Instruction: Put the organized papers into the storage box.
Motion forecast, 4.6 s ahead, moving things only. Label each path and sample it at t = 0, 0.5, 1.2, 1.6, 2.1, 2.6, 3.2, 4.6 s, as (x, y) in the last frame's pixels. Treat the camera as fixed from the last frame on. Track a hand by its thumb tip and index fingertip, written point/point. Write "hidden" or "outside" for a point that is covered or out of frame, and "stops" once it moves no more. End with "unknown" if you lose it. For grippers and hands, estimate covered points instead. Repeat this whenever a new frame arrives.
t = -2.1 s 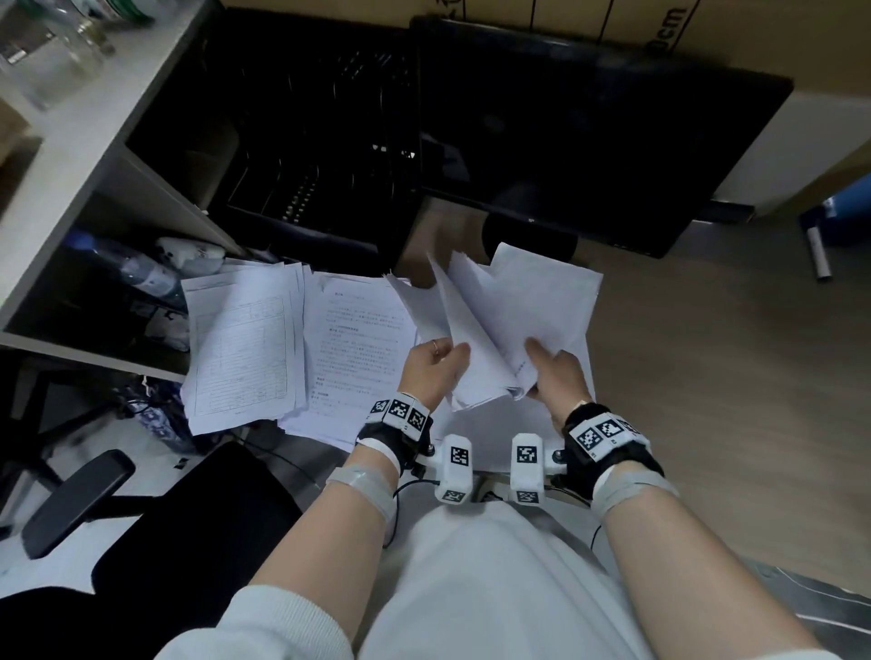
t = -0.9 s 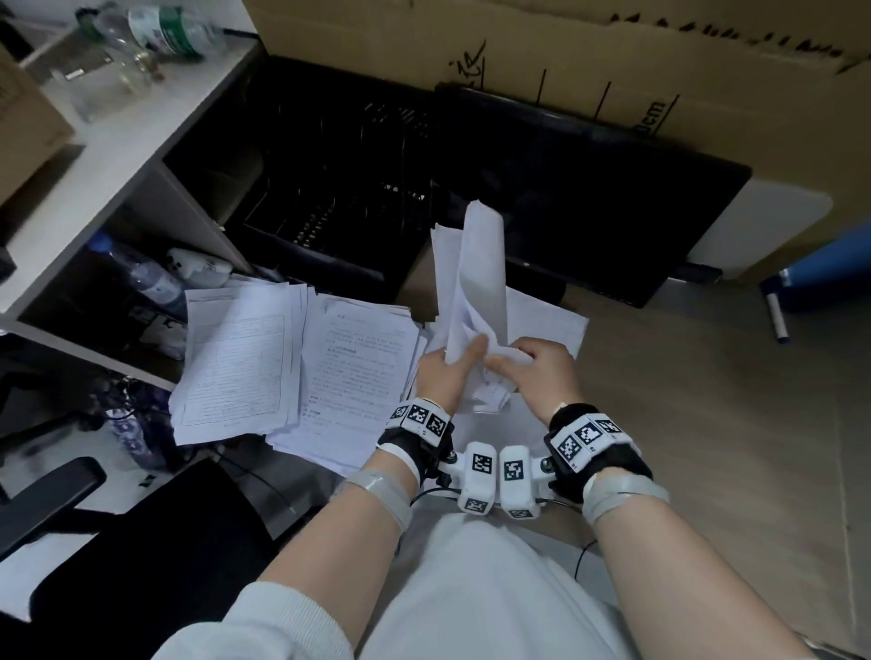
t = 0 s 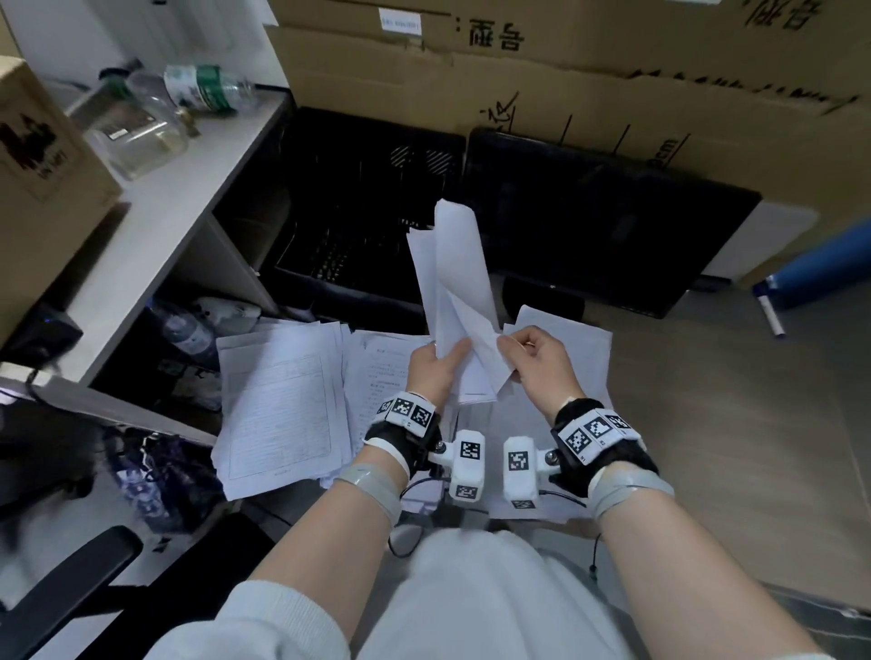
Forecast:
bunch of curled loose sheets: (457, 297) (485, 297) (477, 387) (512, 419) (517, 368) (542, 385) (410, 414) (445, 357)
left hand: (468, 341)/(469, 347) (467, 353)/(472, 355) (489, 437)/(496, 444) (498, 437)/(503, 458) (532, 393)/(534, 404) (534, 422)/(528, 428) (427, 450)/(420, 460) (458, 436)/(427, 442)
right hand: (496, 337)/(503, 351) (566, 344)/(560, 333) (605, 436)/(605, 446) (565, 441)/(562, 409) (551, 434)/(542, 377) (586, 413)/(583, 410) (510, 428)/(506, 436) (440, 372)/(478, 359)

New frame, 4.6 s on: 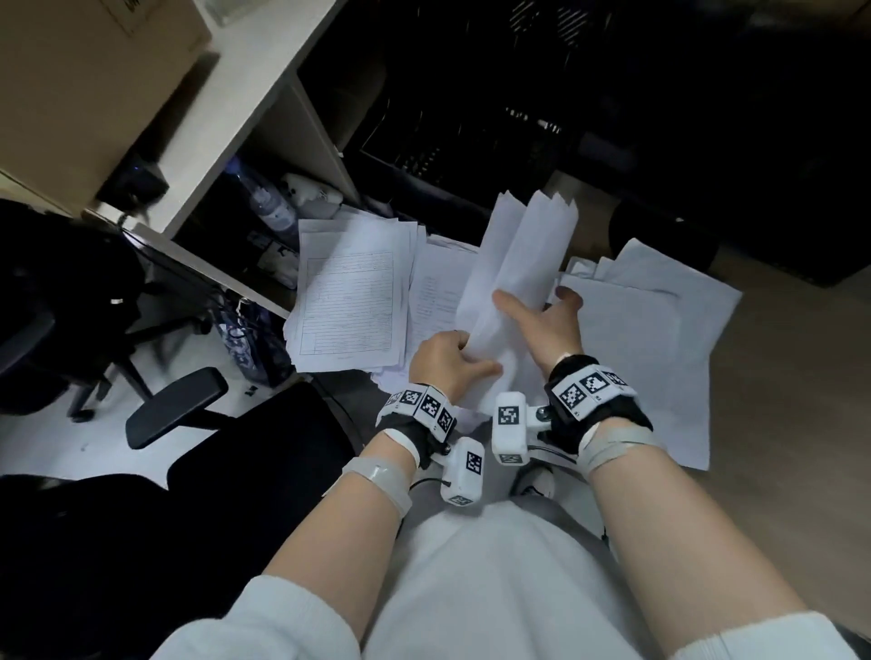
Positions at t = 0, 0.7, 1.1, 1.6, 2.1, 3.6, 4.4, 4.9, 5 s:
stack of blank white papers: (642, 340) (642, 340) (642, 340) (642, 340) (642, 340) (642, 340) (626, 355) (611, 346) (619, 351)
bunch of curled loose sheets: (514, 279) (507, 296) (536, 310) (676, 340) (662, 338) (698, 318) hidden hidden hidden
left hand: (507, 367)/(474, 365) (481, 334)/(477, 357) (523, 350)/(513, 368) (639, 402)/(589, 390) (619, 363)/(612, 367) (638, 374)/(642, 344) (564, 364)/(533, 335) (581, 348)/(531, 345) (585, 357)/(542, 336)
right hand: (504, 294)/(554, 289) (590, 343)/(582, 352) (676, 395)/(676, 392) (687, 342)/(671, 361) (705, 373)/(676, 388) (725, 317)/(690, 345) (667, 394)/(706, 411) (636, 359)/(666, 394) (641, 364)/(673, 397)

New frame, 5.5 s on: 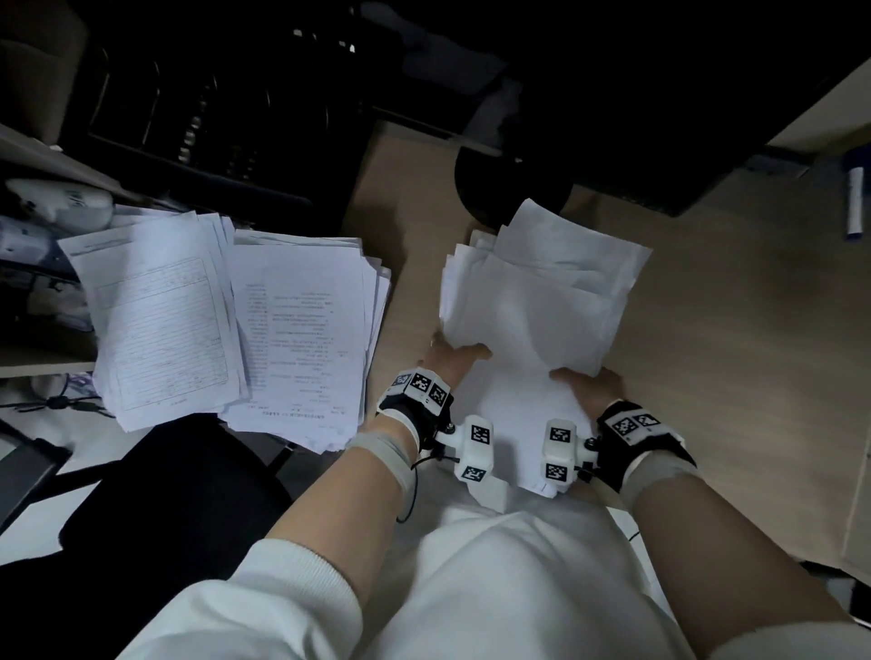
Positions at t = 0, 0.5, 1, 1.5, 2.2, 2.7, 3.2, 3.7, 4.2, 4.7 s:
stack of blank white papers: (531, 340) (646, 379) outside (727, 427) (685, 359) (664, 274) (642, 224) (665, 185) (660, 169) (579, 195)
left hand: (497, 347)/(449, 341) (540, 401)/(524, 384) (587, 316)/(594, 321) (554, 306)/(526, 264) (580, 260)/(484, 242) (528, 181)/(512, 186) (550, 232)/(543, 235) (526, 194)/(528, 184) (520, 183)/(517, 164) (525, 241)/(525, 233)
right hand: (553, 373)/(577, 375) (621, 393)/(637, 390) (716, 319)/(730, 320) (693, 337)/(711, 302) (666, 310)/(687, 280) (649, 266)/(661, 252) (645, 254)/(644, 250) (727, 179)/(763, 141) (723, 181)/(749, 164) (606, 228)/(610, 223)

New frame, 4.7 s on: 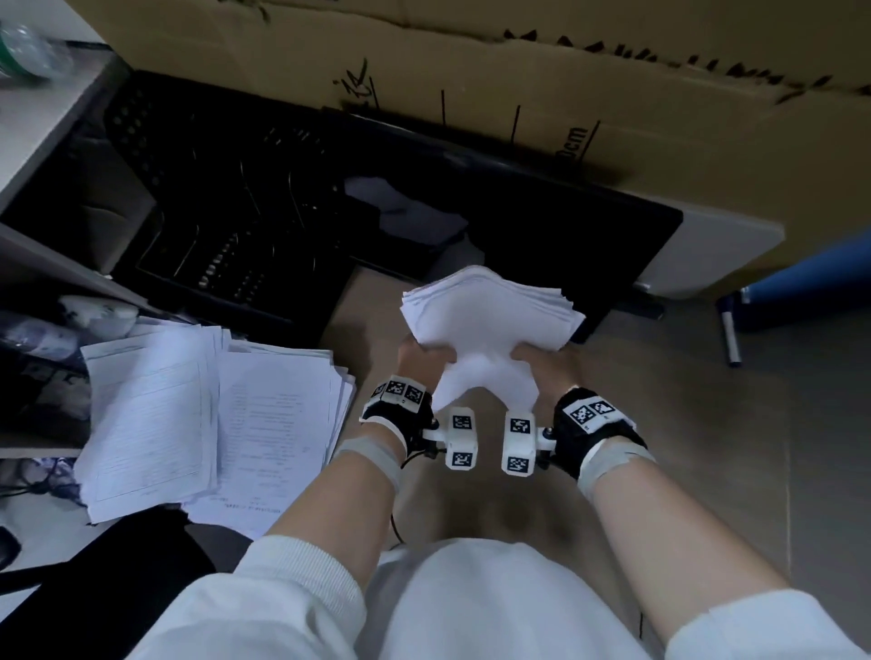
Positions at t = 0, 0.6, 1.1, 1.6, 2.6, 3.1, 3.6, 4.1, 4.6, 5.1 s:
stack of blank white papers: (487, 329) (408, 376) (293, 415) (196, 380) (206, 121) (226, 196) (231, 237) stops
stack of printed text papers: (272, 435) (272, 435) (272, 435) (272, 435) (272, 435) (272, 435) (264, 412) (266, 409) (346, 394) (360, 364)
left hand: (450, 360)/(451, 354) (377, 384)/(371, 372) (299, 463)/(292, 442) (189, 421)/(192, 433) (227, 228)/(235, 229) (249, 251)/(243, 236) (231, 424)/(223, 413) (226, 428)/(217, 411) (320, 407)/(314, 394) (317, 379)/(304, 362)
right hand: (512, 354)/(517, 349) (476, 363)/(484, 349) (379, 413)/(371, 401) (298, 370)/(298, 345) (216, 189)/(225, 147) (250, 259)/(260, 228) (296, 407)/(327, 413) (297, 419)/(326, 417) (392, 418)/(393, 408) (444, 361)/(455, 346)

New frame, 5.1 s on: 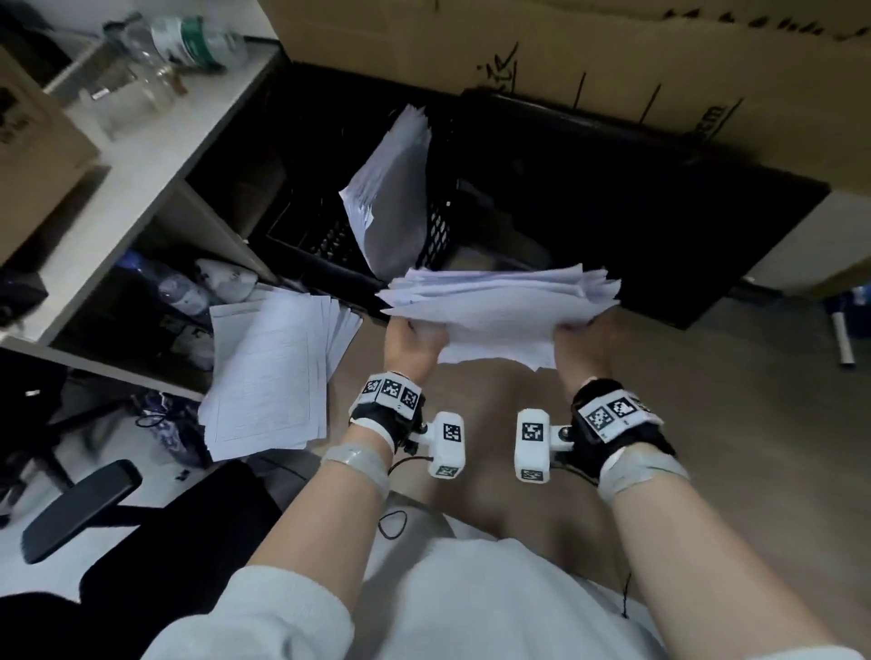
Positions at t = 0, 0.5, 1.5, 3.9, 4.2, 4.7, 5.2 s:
stack of printed text papers: (498, 313) (497, 314) (248, 305) (362, 157) (297, 119) (306, 84) (348, 146)
left hand: (444, 332)/(430, 317) (460, 324)/(447, 312) (278, 355)/(273, 359) (306, 240)/(314, 233) (294, 199)/(304, 207) (293, 180)/(300, 175) (345, 211)/(348, 202)
right hand: (566, 324)/(574, 311) (535, 340)/(542, 339) (343, 307)/(333, 296) (386, 207)/(410, 196) (377, 210)/(409, 184) (366, 195)/(384, 183) (365, 194)/(376, 185)

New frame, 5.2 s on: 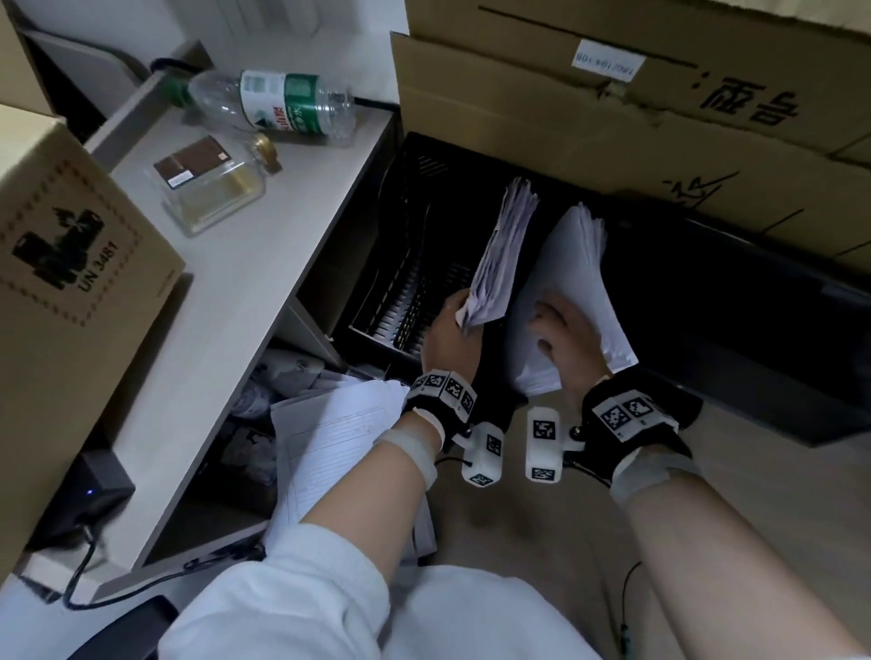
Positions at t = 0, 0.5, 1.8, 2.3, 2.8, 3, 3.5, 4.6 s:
stack of printed text papers: (499, 256) (498, 286) stops
stack of printed table forms: (333, 446) (333, 446) (414, 463) (459, 400) (486, 451) (486, 446) (391, 365) (466, 226)
left hand: (475, 321)/(473, 305) (384, 396)/(365, 362) (362, 519)/(342, 503) (431, 471)/(421, 473) (453, 483)/(439, 472) (450, 475)/(433, 447) (328, 416)/(330, 431) (433, 300)/(406, 264)
right hand: (527, 321)/(529, 303) (462, 386)/(454, 383) (451, 511)/(457, 504) (529, 476)/(527, 464) (533, 493)/(536, 479) (538, 461)/(538, 454) (410, 376)/(408, 361) (471, 311)/(499, 297)

